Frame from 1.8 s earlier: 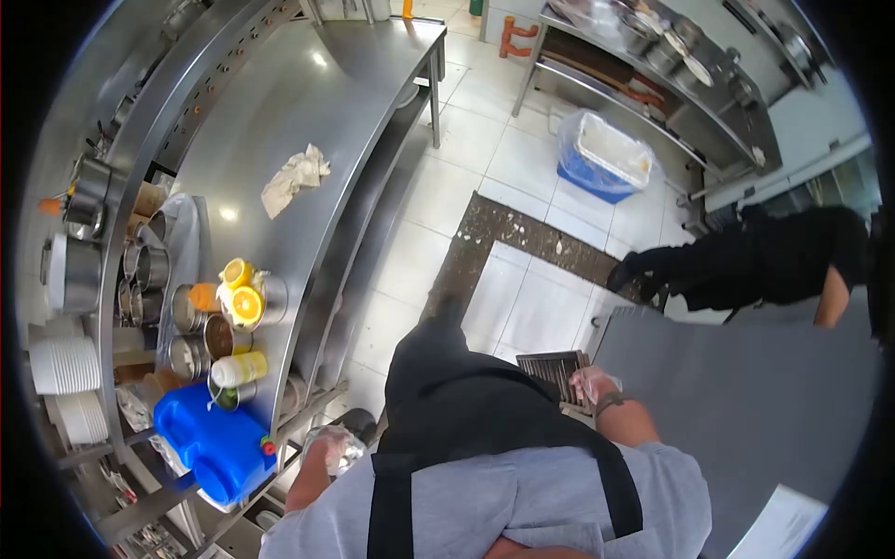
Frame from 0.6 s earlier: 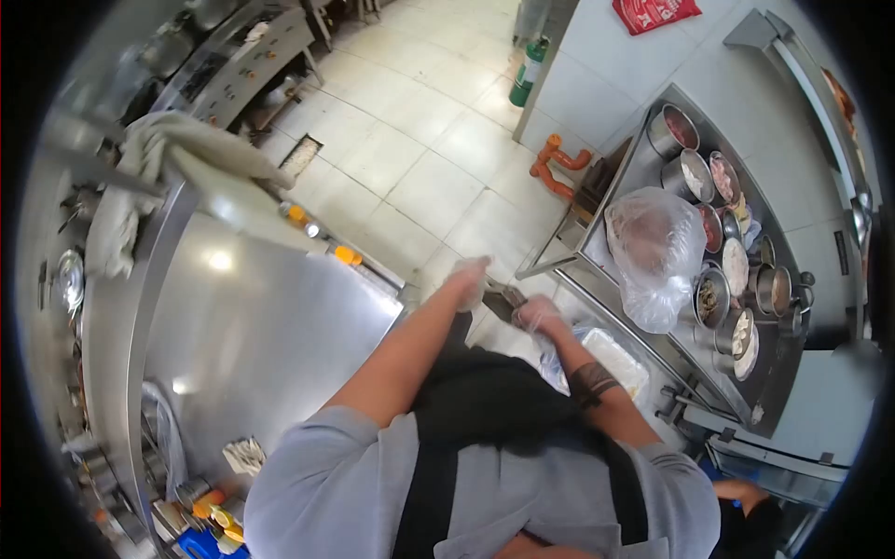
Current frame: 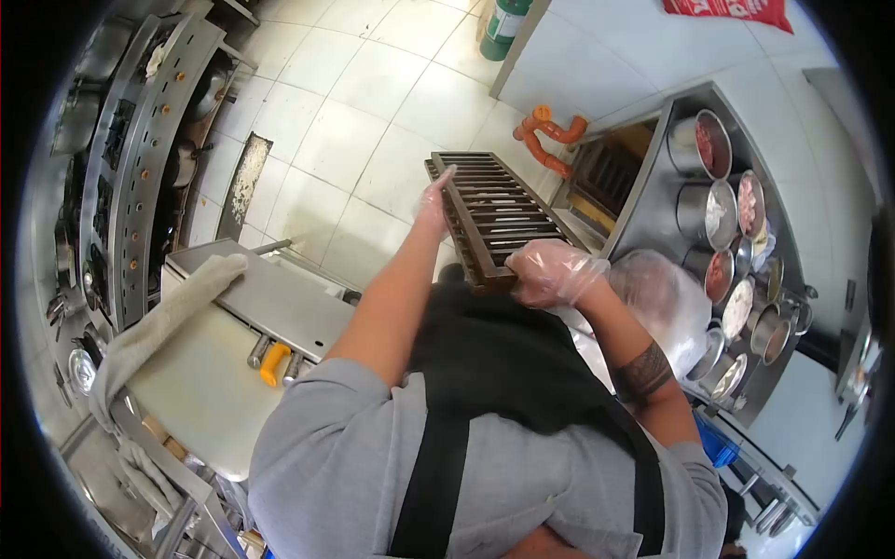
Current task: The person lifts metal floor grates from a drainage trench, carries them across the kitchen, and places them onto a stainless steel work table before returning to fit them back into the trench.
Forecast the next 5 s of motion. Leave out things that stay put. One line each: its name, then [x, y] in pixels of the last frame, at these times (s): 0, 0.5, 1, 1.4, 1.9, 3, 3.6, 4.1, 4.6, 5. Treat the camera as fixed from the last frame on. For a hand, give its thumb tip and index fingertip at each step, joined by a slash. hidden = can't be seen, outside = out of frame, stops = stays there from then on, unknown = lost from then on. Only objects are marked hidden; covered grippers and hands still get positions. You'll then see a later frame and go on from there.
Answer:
brown metal floor grate: [501, 212] [543, 130] [521, 157] [547, 174] [550, 164] [591, 156] [604, 161] [605, 169] [601, 171] [615, 170]
left hand: [455, 169]/[467, 178] [506, 130]/[505, 138] [510, 149]/[513, 151] [558, 150]/[555, 150] [566, 152]/[564, 149] [590, 138]/[580, 131] [596, 123]/[585, 138] [611, 142]/[612, 156] [612, 156]/[605, 153] [523, 117]/[526, 113]
right hand: [527, 287]/[528, 276] [548, 139]/[546, 141] [459, 167]/[458, 168] [455, 166]/[457, 166] [469, 145]/[470, 147] [545, 121]/[543, 128] [569, 163]/[565, 176] [598, 194]/[595, 185] [596, 200]/[586, 211] [453, 212]/[455, 222]

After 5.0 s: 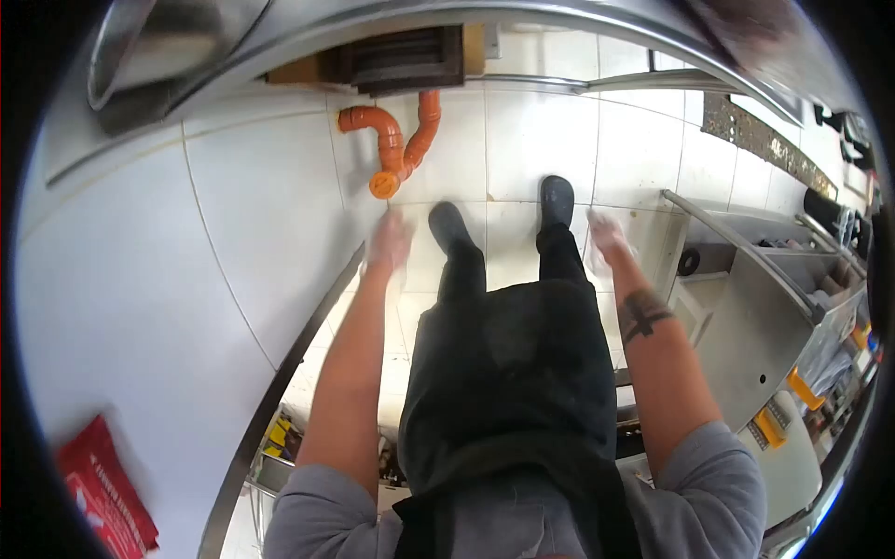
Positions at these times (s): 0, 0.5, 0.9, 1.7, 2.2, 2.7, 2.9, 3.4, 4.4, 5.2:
left hand: [413, 221]/[401, 214] [422, 375]/[412, 372] [407, 412]/[405, 404] [465, 464]/[463, 454] [515, 495]/[511, 483] [434, 503]/[425, 497] [435, 510]/[432, 508] [391, 496]/[387, 489] [361, 502]/[363, 498] [284, 476]/[284, 475]
right hand: [587, 227]/[592, 213] [660, 320]/[660, 315] [652, 393]/[651, 390] [628, 475]/[630, 470] [569, 489]/[567, 487] [628, 452]/[631, 455] [616, 454]/[620, 455] [523, 481]/[523, 480] [240, 434]/[239, 428] [225, 425]/[224, 419]

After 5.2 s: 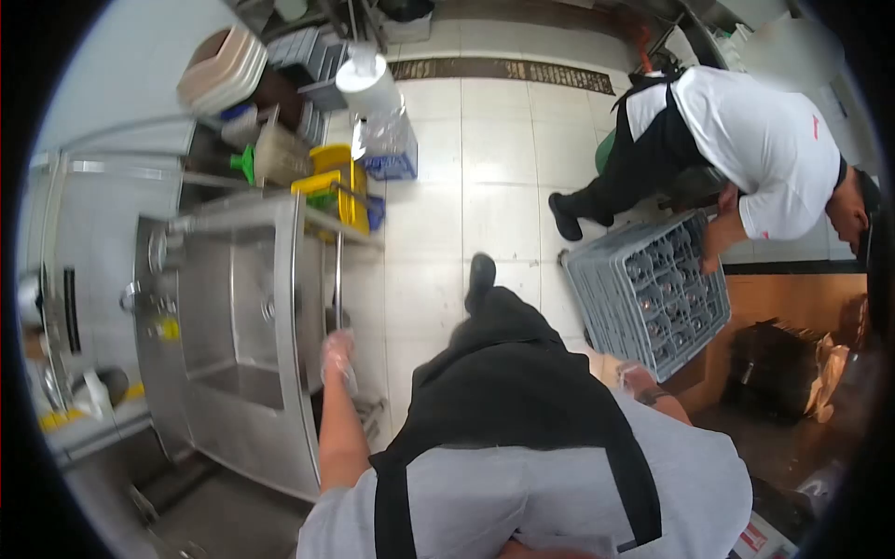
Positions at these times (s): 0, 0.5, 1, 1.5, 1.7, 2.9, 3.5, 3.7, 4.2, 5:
brown metal floor grate: [489, 68] [489, 68] [489, 68] [489, 68] [489, 68] [481, 81] [494, 64] [498, 52] [501, 24] [536, 19]
brown metal floor grate: [413, 70] [413, 70] [413, 70] [413, 70] [413, 70] [408, 65] [410, 57] [407, 54] [400, 26] [392, 38]
left hand: [357, 348]/[355, 346] [382, 248]/[383, 248] [378, 54]/[376, 62] [416, 57]/[414, 61] [433, 58]/[432, 60] [435, 66]/[433, 71] [431, 59]/[430, 63] [428, 59]/[423, 62] [401, 11]/[397, 13] [374, 21]/[373, 21]
right hand: [618, 378]/[620, 375] [538, 82]/[540, 87] [581, 103]/[585, 111] [535, 55]/[539, 58] [526, 64]/[532, 66] [533, 82]/[535, 82] [533, 62]/[536, 64] [537, 54]/[540, 57] [533, 23]/[537, 26] [567, 24]/[574, 26]

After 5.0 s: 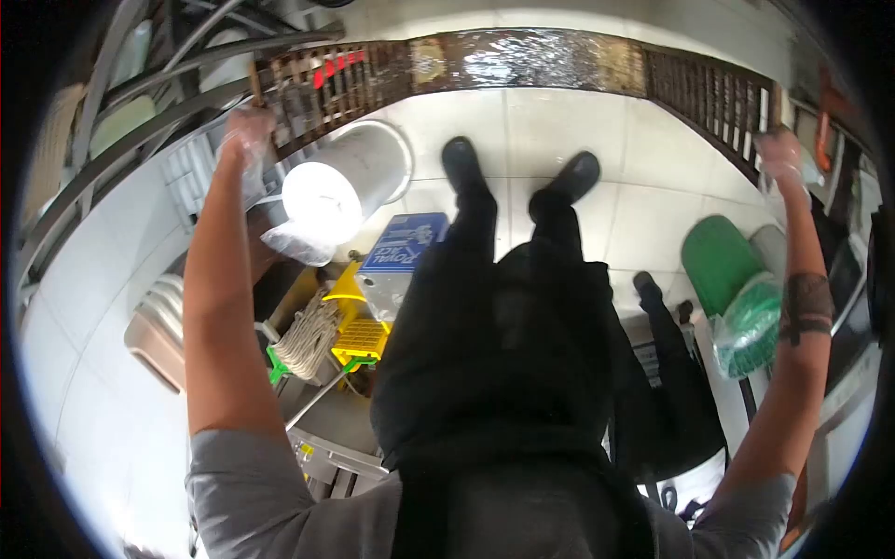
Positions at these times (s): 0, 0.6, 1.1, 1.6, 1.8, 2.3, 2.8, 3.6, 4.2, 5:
brown metal floor grate: [706, 101] [747, 131] [750, 169] [738, 199] [705, 287] [573, 420] [501, 455] [439, 432] [468, 466] [504, 480]
brown metal floor grate: [329, 92] [348, 81] [370, 81] [374, 81] [354, 88] [348, 147] [524, 372] [588, 460] [572, 481] [583, 484]
left hand: [266, 123]/[264, 125] [292, 109]/[286, 117] [326, 94]/[324, 107] [341, 116]/[336, 119] [308, 107]/[301, 109] [299, 180]/[303, 166] [496, 383]/[503, 364] [589, 454]/[595, 444] [578, 473]/[581, 467] [581, 483]/[584, 478]
right hand: [764, 134]/[773, 131] [793, 165]/[800, 168] [771, 203]/[775, 201] [748, 235]/[747, 236] [717, 337]/[720, 329] [564, 453]/[566, 446] [487, 468]/[488, 463] [435, 446]/[433, 442] [461, 476]/[461, 475] [498, 487]/[496, 486]

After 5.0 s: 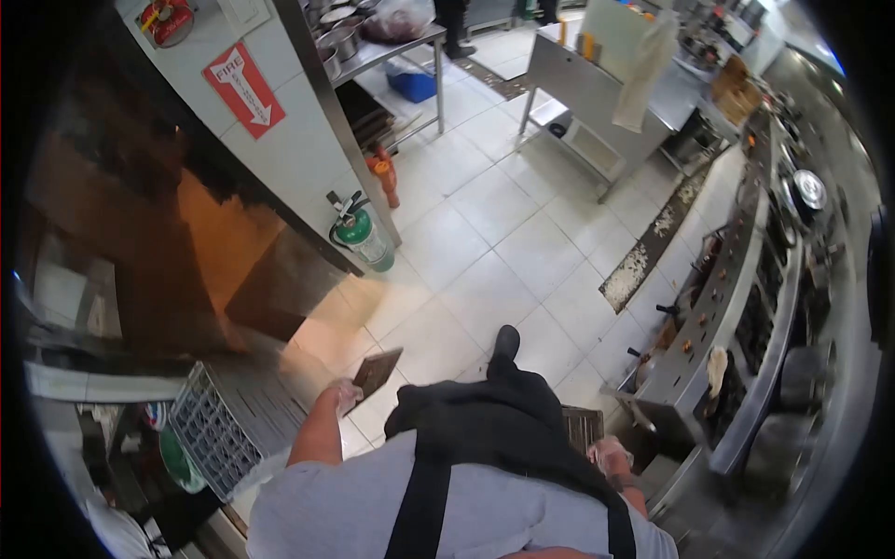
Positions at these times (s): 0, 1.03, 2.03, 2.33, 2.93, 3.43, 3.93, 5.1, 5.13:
brown metal floor grate: [582, 429] [495, 139] [388, 135] [389, 130] [377, 120] [361, 110] [357, 105] hidden hidden
brown metal floor grate: [373, 373] [424, 297] [470, 288] [471, 304] [423, 247] [424, 200] [415, 187] [383, 111] [380, 115]
left hand: [361, 398]/[359, 395] [430, 312]/[426, 318] [493, 308]/[490, 316] [489, 322]/[488, 327] [448, 260]/[446, 268] [439, 208]/[439, 215] [432, 184]/[430, 191] [388, 135]/[394, 134] [387, 134]/[393, 133]
right hand: [592, 447]/[590, 451] [506, 129]/[509, 131] [420, 170]/[418, 171] [419, 162]/[418, 163] [414, 142]/[410, 145] [378, 121]/[373, 125] [380, 115]/[377, 113] [363, 107]/[366, 106] [361, 108]/[363, 108]

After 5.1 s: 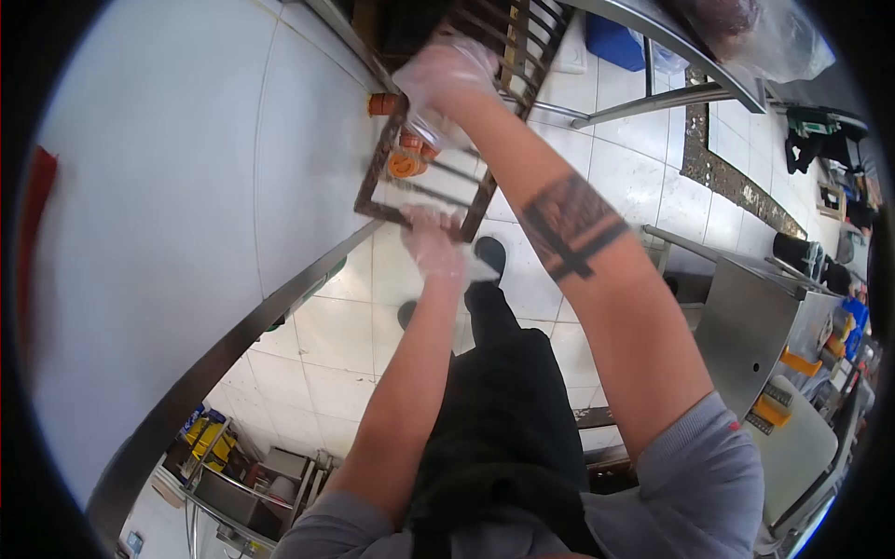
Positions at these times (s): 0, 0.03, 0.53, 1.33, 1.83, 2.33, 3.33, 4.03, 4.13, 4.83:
brown metal floor grate: [468, 105] [456, 108] [432, 53] [444, 34] stops
left hand: [408, 203]/[422, 210] [412, 194]/[426, 200] [412, 95]/[423, 86] [391, 319]/[372, 321] [299, 379]/[295, 378] [295, 401]/[287, 397] [324, 413]/[319, 415] [395, 389]/[395, 379] [407, 379]/[405, 368] [575, 217]/[559, 213]
right hand: [414, 79]/[435, 73] [409, 77]/[428, 68] [512, 184]/[526, 179] [598, 346]/[598, 348] [528, 483]/[532, 480] [517, 518]/[515, 515] [523, 519]/[525, 516] [578, 502]/[579, 498] [594, 495]/[596, 491] [790, 405]/[785, 401]

